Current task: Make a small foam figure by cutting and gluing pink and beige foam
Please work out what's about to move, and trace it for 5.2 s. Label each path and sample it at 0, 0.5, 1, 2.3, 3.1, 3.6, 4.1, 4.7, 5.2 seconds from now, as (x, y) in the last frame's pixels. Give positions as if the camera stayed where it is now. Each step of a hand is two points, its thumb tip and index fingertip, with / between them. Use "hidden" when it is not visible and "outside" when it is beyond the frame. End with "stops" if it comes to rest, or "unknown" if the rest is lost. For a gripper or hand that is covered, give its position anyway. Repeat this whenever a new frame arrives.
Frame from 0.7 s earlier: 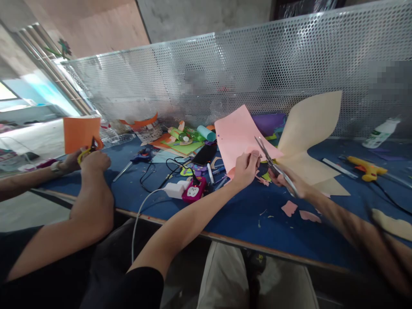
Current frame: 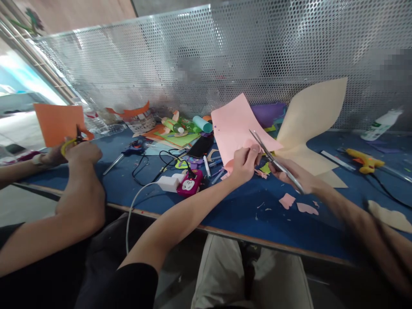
silver scissors: (272, 159) (273, 160) (272, 160) (270, 156) (273, 161) (272, 159) (286, 142) (295, 138) (302, 138)
tiny pink foam piece: hidden hidden hidden hidden (258, 154) (258, 154) (266, 157) (271, 157) (270, 153)
left hand: (257, 145)/(258, 163) (260, 146)/(262, 161) (260, 146)/(263, 158) (261, 147)/(262, 159) (261, 148)/(260, 165) (261, 147)/(261, 163) (269, 153)/(263, 168) (273, 161)/(273, 167) (268, 151)/(265, 160)
right hand: (281, 174)/(278, 175) (282, 174)/(277, 175) (281, 174)/(273, 175) (272, 169)/(273, 173) (283, 172)/(274, 177) (280, 171)/(277, 177) (273, 157)/(278, 159) (273, 157)/(281, 152) (277, 153)/(284, 152)

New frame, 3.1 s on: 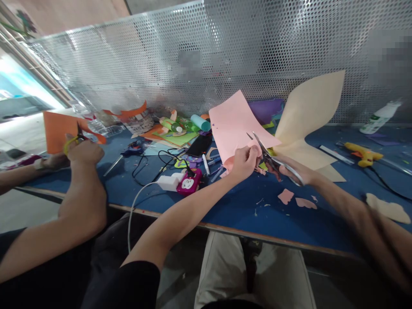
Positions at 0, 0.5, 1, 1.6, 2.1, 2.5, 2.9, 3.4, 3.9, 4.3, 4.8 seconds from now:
silver scissors: (270, 158) (269, 156) (283, 139) (292, 134) (299, 133) (298, 135) (301, 134) (285, 144) (281, 145) (287, 138) (282, 140)
tiny pink foam piece: (256, 151) (256, 151) (264, 154) (268, 154) (268, 149) (267, 151) (270, 151) (276, 152) (271, 156) stops
left hand: (259, 145)/(258, 162) (258, 144)/(259, 160) (266, 150)/(261, 164) (271, 158)/(271, 164) (265, 147)/(263, 157) (262, 147)/(262, 157) (268, 151)/(267, 157) (269, 158)/(277, 155) (261, 161)/(274, 155) (289, 193)/(275, 184) (291, 198)/(285, 195)
right hand: (280, 169)/(272, 173) (277, 167)/(275, 173) (271, 153)/(276, 156) (271, 153)/(279, 149) (275, 150)/(282, 148) (272, 153)/(281, 149) (273, 152)/(282, 149) (279, 150)/(284, 161) (272, 160)/(280, 161) (276, 154)/(281, 155) (275, 155)/(278, 155)

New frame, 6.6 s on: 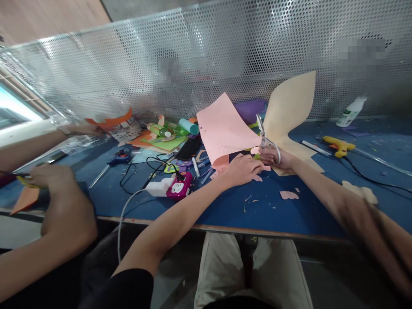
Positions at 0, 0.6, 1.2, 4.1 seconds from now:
silver scissors: (264, 139) (263, 139) (263, 139) (283, 134)
large pink foam sheet: (223, 128) (223, 128) (223, 128) (220, 110)
left hand: (263, 168)/(261, 171) (258, 178)/(253, 177) (280, 202)/(289, 196) (221, 125)/(218, 118)
right hand: (258, 151)/(269, 156) (258, 151)/(266, 154) (257, 151)/(267, 155) (270, 137)/(277, 145)

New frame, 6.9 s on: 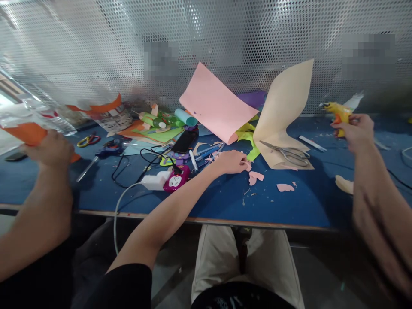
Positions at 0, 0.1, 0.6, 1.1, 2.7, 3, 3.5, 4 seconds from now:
yellow hot glue gun: hidden (331, 115) (282, 132) (271, 136) (311, 115) (307, 117) (306, 121) (316, 118)
tiny pink foam piece: (248, 166) (248, 165) (237, 139) (247, 138) (231, 137) hidden hidden hidden
left hand: (243, 163)/(243, 165) (244, 163)/(243, 163) (244, 140)/(243, 140) (253, 144)/(248, 138) (242, 137)/(241, 139) (182, 117)/(176, 118) (183, 121)/(180, 115) (306, 183)/(298, 182)

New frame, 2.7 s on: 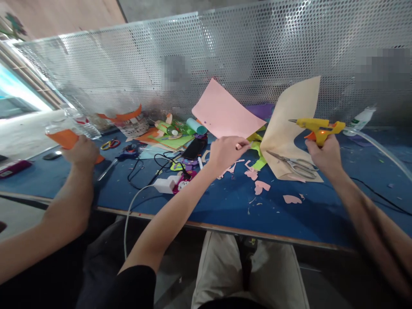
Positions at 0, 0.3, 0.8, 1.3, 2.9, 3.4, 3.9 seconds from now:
yellow hot glue gun: (319, 127) (315, 129) (313, 133) (323, 130) hidden (301, 140) (297, 139)
rounded beige foam cutout: (354, 198) (354, 198) (354, 198) (354, 198) (274, 170) (277, 182) (252, 180)
left hand: (249, 146)/(248, 147) (195, 127)/(189, 127) (195, 130)/(194, 125) (315, 195)/(307, 193) (281, 170)/(271, 173) (277, 184)/(268, 188) (250, 181)/(243, 184)
right hand: (307, 141)/(312, 138) (304, 142)/(309, 139) (303, 144)/(304, 146) (316, 142)/(317, 140) unknown

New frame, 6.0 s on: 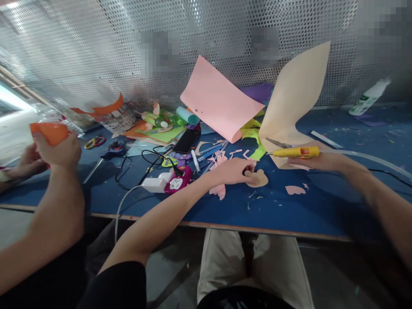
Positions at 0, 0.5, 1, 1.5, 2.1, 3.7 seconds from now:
yellow hot glue gun: hidden (294, 154) (294, 155) (282, 168) (275, 169) hidden
rounded beige foam cutout: (257, 179) (256, 178) (245, 182) (232, 170) hidden hidden
left hand: (259, 182)/(250, 176) (258, 181)/(244, 179) (249, 178)/(242, 183) (231, 168)/(232, 164) (246, 171)/(236, 174) (249, 173)/(233, 173)

